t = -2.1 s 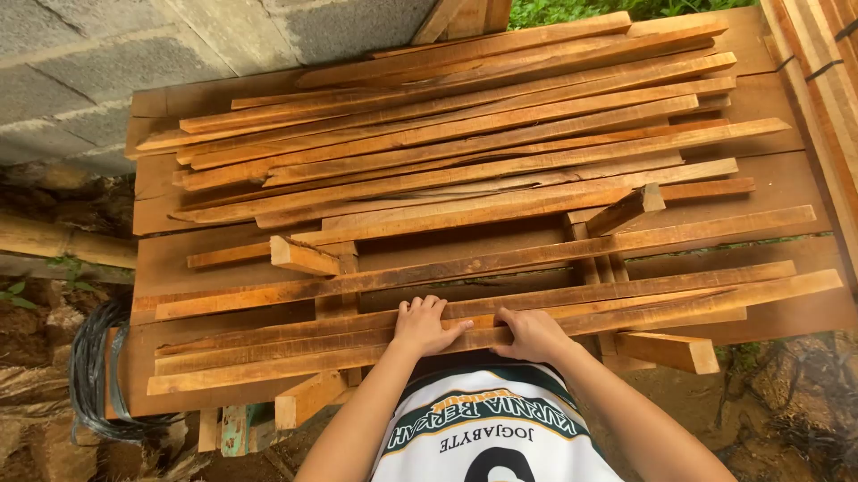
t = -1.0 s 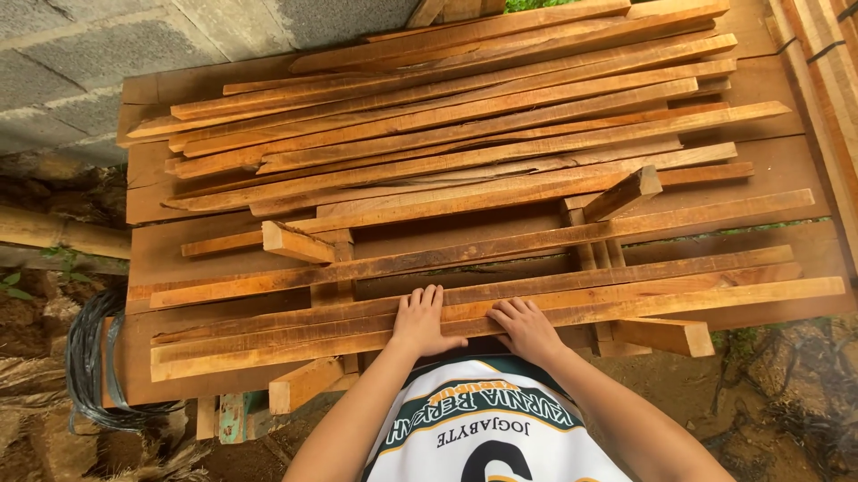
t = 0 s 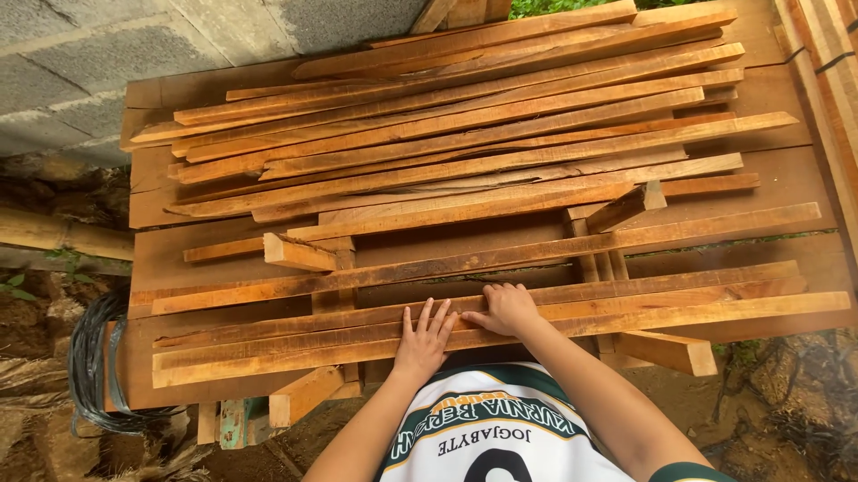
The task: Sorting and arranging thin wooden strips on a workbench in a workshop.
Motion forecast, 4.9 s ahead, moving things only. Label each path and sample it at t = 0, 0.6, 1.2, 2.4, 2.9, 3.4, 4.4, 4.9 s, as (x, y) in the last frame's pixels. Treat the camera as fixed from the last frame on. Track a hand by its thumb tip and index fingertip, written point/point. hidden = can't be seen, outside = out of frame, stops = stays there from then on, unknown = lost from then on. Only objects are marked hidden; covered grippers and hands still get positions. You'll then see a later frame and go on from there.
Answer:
long orange wooden strip: hidden hidden (470, 269) (463, 275) (463, 284) (465, 309) (467, 324) (466, 337)
dark-stained wooden strip: (483, 260) (483, 260) (477, 263) (481, 259) (476, 269) (479, 293) (473, 270) (473, 270)
left hand: (445, 354)/(454, 314) (458, 351)/(440, 299) (441, 284)/(430, 257) (433, 305)/(421, 276) (423, 303)/(410, 277) (415, 307)/(405, 302) (440, 341)/(428, 317) (435, 348)/(431, 336)
right hand: (466, 314)/(490, 302) (463, 316)/(493, 305) (482, 270)/(486, 248) (498, 283)/(503, 259) (495, 293)/(509, 263) (494, 290)/(512, 287) (496, 330)/(507, 306) (505, 339)/(509, 326)

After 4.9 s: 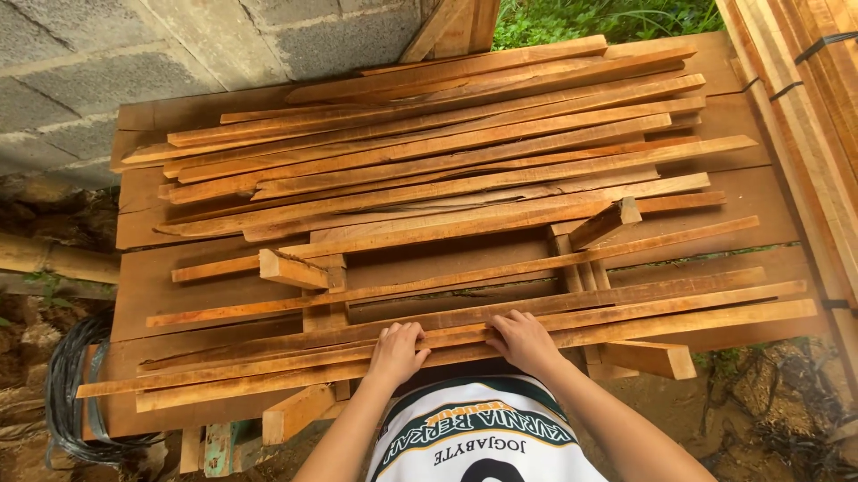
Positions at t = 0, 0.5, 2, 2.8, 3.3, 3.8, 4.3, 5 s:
orange wooden strip with angled end: (436, 147) (436, 147) (436, 147) (436, 147) (436, 147) (442, 141) (443, 142) (420, 189)
thin tapered wooden strip: (442, 130) (442, 130) (442, 130) (442, 130) (442, 130) (445, 125) (449, 125) (456, 165)
left hand: (424, 353)/(419, 340) (430, 361)/(433, 330) (452, 366)/(449, 340) (474, 328)/(448, 321) (420, 135)/(405, 118) (404, 148)/(399, 123) (404, 140)/(401, 114) (396, 192)/(405, 173)
right hand: (491, 341)/(495, 329) (493, 353)/(491, 329) (476, 335)/(482, 316) (458, 275)/(458, 270) (459, 132)/(470, 107) (457, 129)/(461, 101) (464, 131)/(464, 104) (482, 179)/(477, 160)

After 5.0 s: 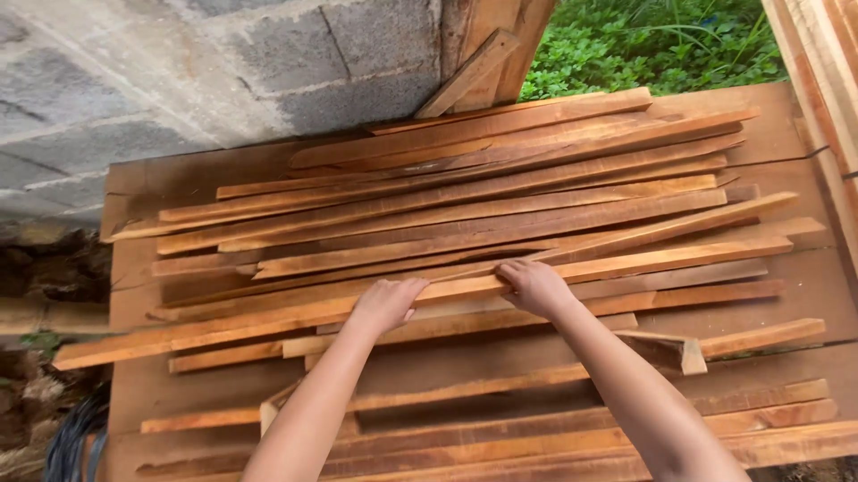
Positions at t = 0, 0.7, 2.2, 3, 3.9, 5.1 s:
orange wooden strip with angled end: (436, 291) (476, 388) (487, 467) stops
left hand: (410, 313)/(419, 289) (438, 432)/(434, 393) outside/(440, 468) outside/(443, 471) outside/(451, 463) outside/(467, 459)
right hand: (505, 296)/(500, 273) (558, 413)/(560, 390) (501, 477)/(507, 463) (481, 481)/(505, 463) outside/(488, 462) (473, 458)/(501, 448)

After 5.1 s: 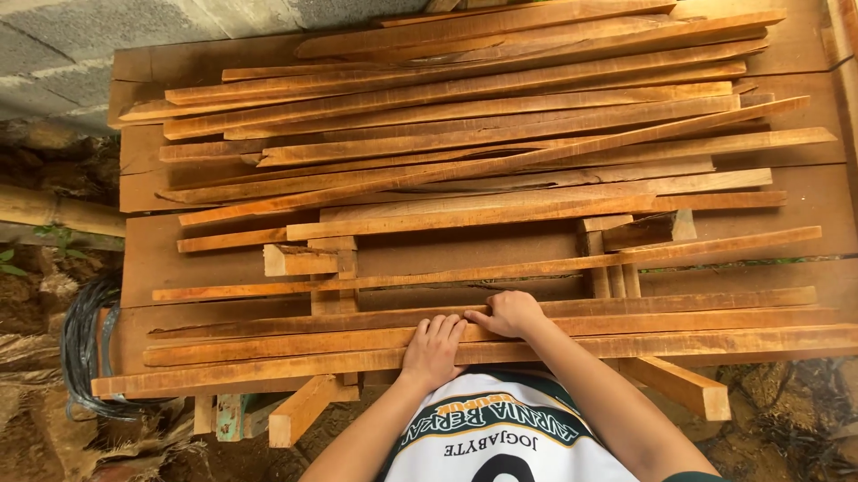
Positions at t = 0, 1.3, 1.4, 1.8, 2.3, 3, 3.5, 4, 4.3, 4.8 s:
thin tapered wooden strip: (488, 163) (488, 163) (488, 163) (488, 163) (488, 163) (484, 181) (481, 198) stops
long pale pointed wooden strip: (493, 170) (493, 170) (493, 170) (493, 170) (493, 170) (493, 170) (493, 170) (481, 176) (481, 180) (473, 164)
left hand: (463, 364)/(463, 321) (468, 363)/(461, 314) (469, 362)/(461, 314) (468, 360)/(461, 311) (464, 278)/(458, 261) (415, 195)/(412, 183) (402, 209)/(399, 196) (408, 184)/(400, 162) (404, 183)/(398, 170) (395, 178)/(391, 151)
right hand: (469, 315)/(495, 316) (479, 292)/(484, 278) (477, 296)/(483, 267) (476, 277)/(475, 255) (492, 207)/(502, 186) (510, 181)/(509, 162) (500, 204)/(498, 183) (500, 173)/(504, 145) (507, 177)/(511, 161) (536, 161)/(540, 133)

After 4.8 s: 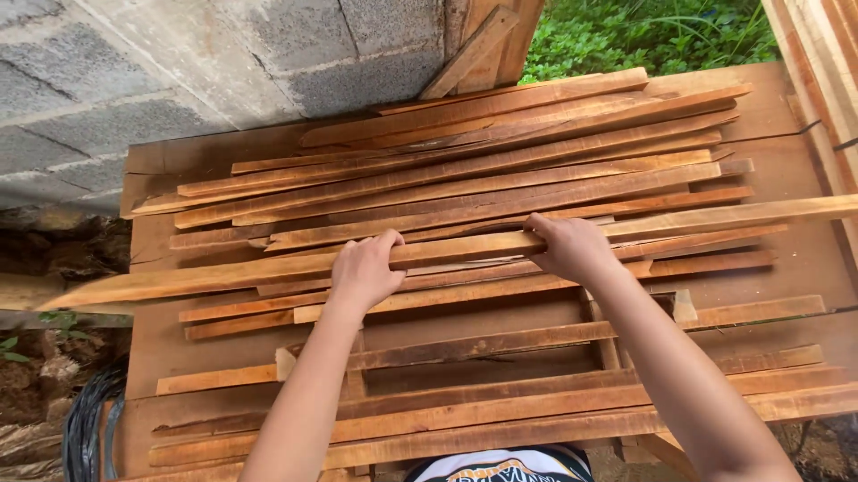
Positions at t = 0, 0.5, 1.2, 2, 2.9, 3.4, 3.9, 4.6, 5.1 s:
long pale pointed wooden strip: (472, 248) (482, 380) (499, 389) (497, 387) (496, 388) (491, 388) (492, 389) (490, 394) (498, 390)
left hand: (397, 277)/(394, 252) (440, 415)/(420, 387) (434, 427)/(425, 399) (441, 426)/(426, 397) (442, 424)/(426, 392) (440, 423)/(428, 396) (439, 422)/(432, 391) (440, 430)/(432, 393) (422, 366)/(418, 341)
right hand: (532, 256)/(534, 231) (516, 404)/(541, 367) (515, 406)/(521, 385) (509, 410)/(514, 386) (500, 414)/(501, 392) (500, 406)/(505, 390) (495, 411)/(528, 397) (500, 402)/(524, 392) (505, 357)/(502, 336)

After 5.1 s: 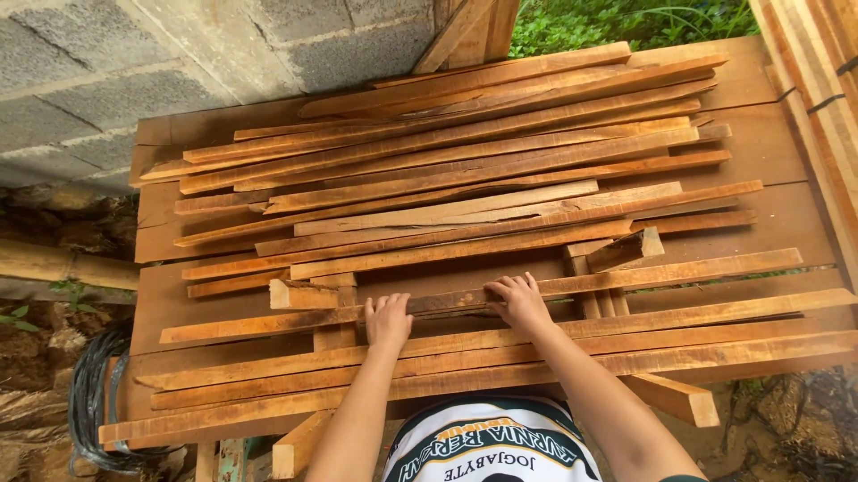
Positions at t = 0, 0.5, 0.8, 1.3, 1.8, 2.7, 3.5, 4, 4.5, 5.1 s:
dark-stained wooden strip: (477, 297) (474, 341) (480, 359) (483, 367) (479, 363) (481, 362) (480, 361) (481, 361) (481, 361) hidden
left hand: (410, 320)/(407, 296) (408, 362)/(409, 341) (414, 378)/(410, 359) (428, 408)/(411, 367) (459, 402)/(449, 356) (462, 400)/(447, 356) (458, 397)/(448, 353) (456, 400)/(449, 355) (472, 381)/(446, 342) (428, 120)/(416, 108)
right hand: (490, 308)/(487, 287) (498, 349)/(497, 327) (500, 368)/(497, 348) (498, 373)/(498, 357) (457, 343)/(468, 341) (439, 349)/(478, 344) (438, 338)/(477, 343) (439, 340)/(480, 341) (444, 330)/(481, 341) (472, 115)/(484, 83)

